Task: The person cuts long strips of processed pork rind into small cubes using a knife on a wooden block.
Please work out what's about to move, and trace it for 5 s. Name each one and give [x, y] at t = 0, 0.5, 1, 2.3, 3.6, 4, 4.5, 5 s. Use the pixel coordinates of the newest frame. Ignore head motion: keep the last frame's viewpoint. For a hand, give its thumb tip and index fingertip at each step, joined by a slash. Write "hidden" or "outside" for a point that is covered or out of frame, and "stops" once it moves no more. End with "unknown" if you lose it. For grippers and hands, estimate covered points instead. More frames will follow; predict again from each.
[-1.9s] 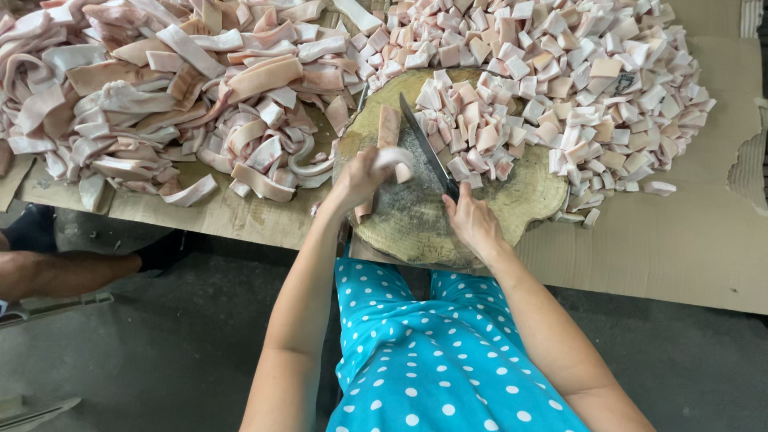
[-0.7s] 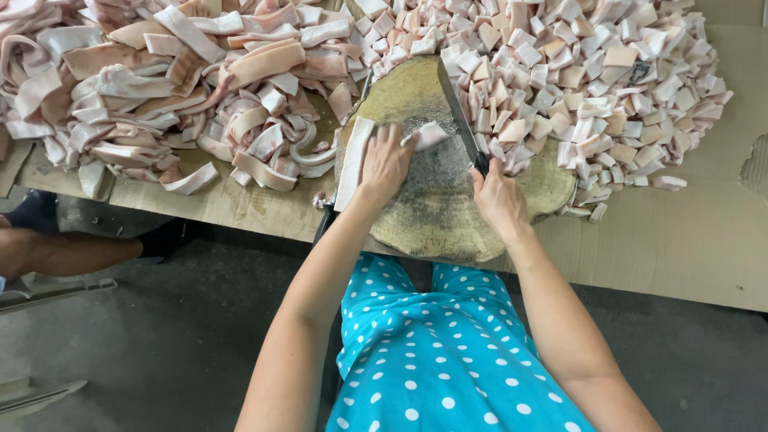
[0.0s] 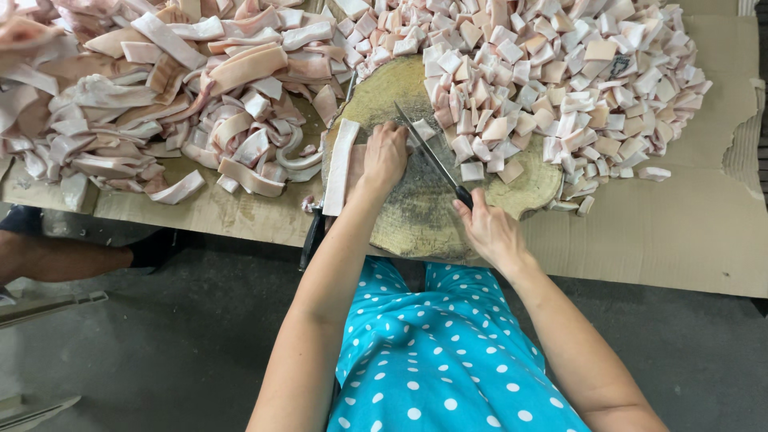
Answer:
cleaver knife with dark handle: [432, 156] [420, 140] [405, 100] [389, 108] [386, 105] [400, 119] [408, 162] [381, 101]
tan pork rind strip: [406, 139] [413, 138] [408, 142] [392, 157] [396, 141] [390, 142] stops
left hand: [407, 148]/[406, 135] [404, 141]/[409, 139] [412, 153]/[406, 130] [389, 154]/[387, 141] [396, 153]/[398, 140] [384, 158]/[381, 139] [381, 141]/[383, 140] [383, 150]/[389, 137]
right hand: [457, 202]/[473, 199] [443, 186]/[460, 180] [427, 142]/[442, 143] [412, 153]/[428, 150] [411, 154]/[426, 155] [428, 174]/[443, 172] [433, 214]/[450, 209] [403, 148]/[419, 147]

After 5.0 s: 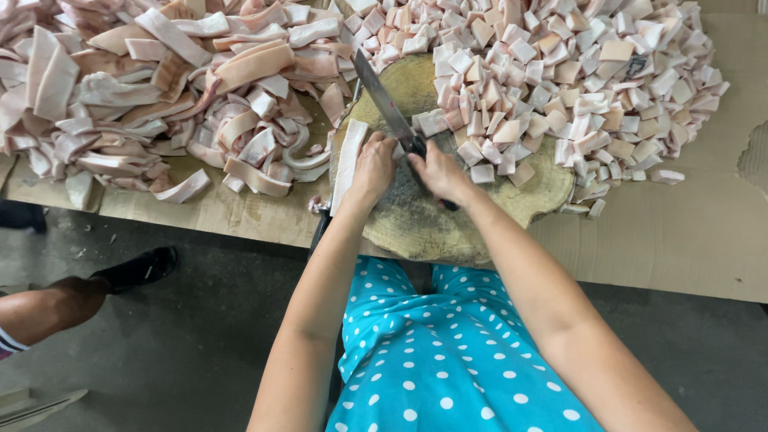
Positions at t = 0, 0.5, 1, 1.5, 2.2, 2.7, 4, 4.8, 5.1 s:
cleaver knife with dark handle: [388, 106] [400, 160] [450, 137] [455, 133] [432, 172] [396, 113] [430, 164] [400, 102] [435, 124]
long white pork rind strip: [348, 162] [353, 158] [344, 151] [404, 146] [403, 141] [402, 142] [406, 142] [405, 142] [397, 142]
left hand: [389, 155]/[395, 142] [362, 178]/[340, 158] [333, 150]/[327, 136] [411, 165]/[401, 125] [395, 148]/[397, 145] [400, 144]/[401, 147] [398, 140]/[401, 139] [401, 147]/[402, 135] [391, 146]/[387, 133]
right hand: [410, 153]/[425, 153] [423, 213]/[438, 210] [467, 185]/[486, 176] [472, 186]/[490, 180] [456, 222]/[473, 217] [428, 169]/[438, 169] [456, 222]/[472, 216] [423, 156]/[437, 153] [458, 180]/[473, 175]

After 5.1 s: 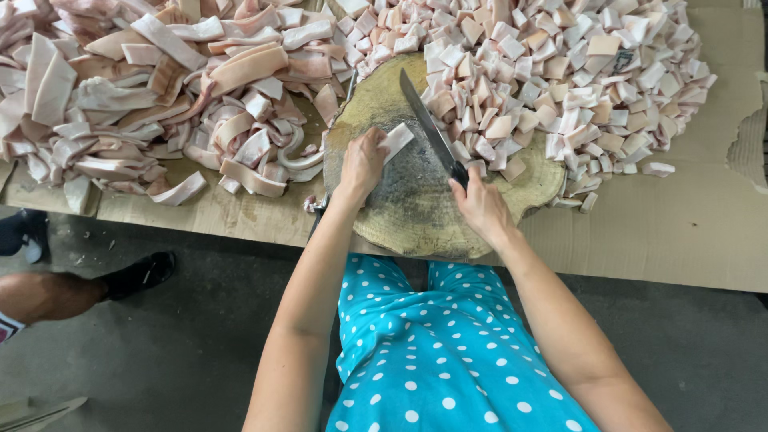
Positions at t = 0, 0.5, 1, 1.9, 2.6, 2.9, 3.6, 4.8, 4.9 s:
cleaver knife with dark handle: [428, 125] [421, 162] [387, 109] [420, 164] [386, 108] [413, 83] [435, 143] [423, 180] [420, 176]
pinkish pork rind strip: [352, 160] [352, 160] [352, 160] [352, 160] [352, 160] [352, 160] [370, 179] [390, 144] [392, 142]
left hand: [386, 147]/[381, 135] [393, 138]/[393, 134] [391, 142]/[395, 136] [386, 138]/[394, 130] [391, 141]/[394, 134] [382, 144]/[390, 137] [373, 180]/[358, 172] [390, 149]/[390, 143] [389, 149]/[391, 144]
right hand: [452, 179]/[467, 174] [447, 217]/[463, 211] [418, 165]/[426, 166] [447, 221]/[463, 215] [416, 163]/[429, 158] [435, 148]/[444, 150] [458, 192]/[473, 189] [447, 234]/[461, 228] [446, 231]/[461, 227]

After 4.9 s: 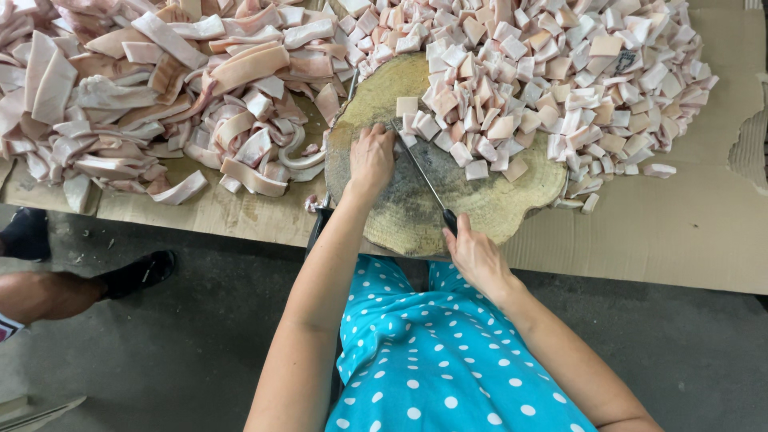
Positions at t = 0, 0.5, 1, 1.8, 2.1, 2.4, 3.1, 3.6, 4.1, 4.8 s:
cleaver knife with dark handle: [421, 174] [391, 124] [395, 120] [406, 171] [384, 140] [367, 115] [392, 170] [387, 161] [362, 128] [429, 137]
pinkish pork rind strip: [395, 139] [397, 135] [379, 158] [378, 147] [367, 136] [365, 144] [357, 154] [344, 148] [351, 159] [389, 138]
left hand: [390, 146]/[392, 141] [390, 146]/[392, 131] [362, 142]/[363, 126] [378, 155]/[380, 144] [377, 156]/[379, 141] [378, 154]/[379, 141] [368, 150]/[365, 144] [366, 153]/[370, 144] [365, 150]/[368, 143] [405, 130]/[404, 114]
right hand: [446, 229]/[461, 225] [421, 182]/[433, 173] [420, 171]/[433, 168] [437, 221]/[452, 213] [419, 197]/[433, 190] [403, 167]/[414, 165] [425, 220]/[440, 213] [420, 213]/[436, 206] [398, 182]/[409, 177] [455, 186]/[471, 180]

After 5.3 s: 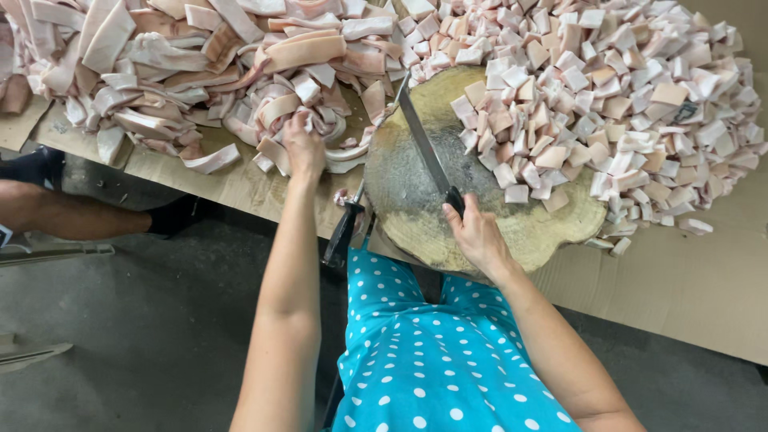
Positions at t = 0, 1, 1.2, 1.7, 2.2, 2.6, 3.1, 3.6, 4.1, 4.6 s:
cleaver knife with dark handle: [425, 146] [474, 136] [474, 136] [474, 142] [474, 143] [473, 144] [479, 155] [475, 161] [458, 188] [446, 144]
pork rind strip with red meat: [300, 130] [373, 126] [417, 159] [431, 164] stops
left hand: [310, 132]/[308, 111] [376, 94]/[382, 105] [435, 136]/[434, 131] [398, 172]/[400, 160] [414, 162]/[406, 149] [422, 167]/[417, 154] [407, 182]/[407, 160] [411, 157]/[420, 133] [418, 158]/[420, 146] [420, 158]/[417, 152]
right hand: [446, 205]/[462, 204] [484, 194]/[503, 187] [485, 195]/[504, 187] [485, 196]/[502, 190] [483, 198]/[501, 194] [484, 201]/[503, 196] [487, 203]/[498, 211] [485, 216]/[484, 228] [470, 239]/[474, 252] [450, 195]/[456, 207]

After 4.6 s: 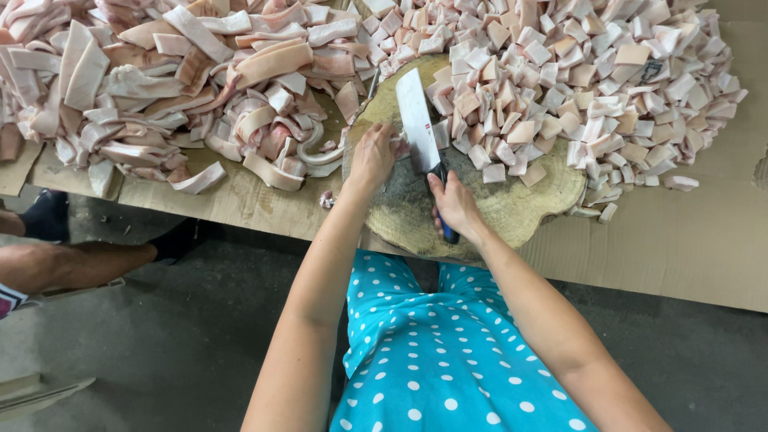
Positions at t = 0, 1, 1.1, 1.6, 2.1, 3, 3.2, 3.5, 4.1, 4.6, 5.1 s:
cleaver knife with dark handle: [419, 126] [470, 141] [462, 147] [447, 167] [433, 139] [427, 152] [426, 157] [427, 155] [429, 167] [407, 134] [437, 134]
pork rind strip with red meat: [400, 145] [417, 148] [418, 150] [385, 159] [395, 149] [394, 148] [393, 149] [384, 156] [390, 150] [390, 150] [398, 151]
left hand: [397, 144]/[393, 138] [406, 135]/[414, 107] [406, 142]/[414, 121] [417, 143]/[410, 129] [398, 146]/[403, 143] [402, 145]/[407, 138] [412, 145]/[405, 137] [408, 151]/[409, 138] [396, 139]/[389, 133] [395, 148]/[390, 144] [379, 148]/[377, 151]
right hand: [429, 176]/[438, 188] [479, 201]/[483, 213] [473, 207]/[478, 217] [466, 215]/[469, 232] [446, 186]/[450, 201] [444, 203]/[445, 210] [440, 207]/[443, 218] [444, 205]/[452, 217] [448, 220]/[457, 234] [425, 189]/[437, 198] [450, 182]/[467, 185]

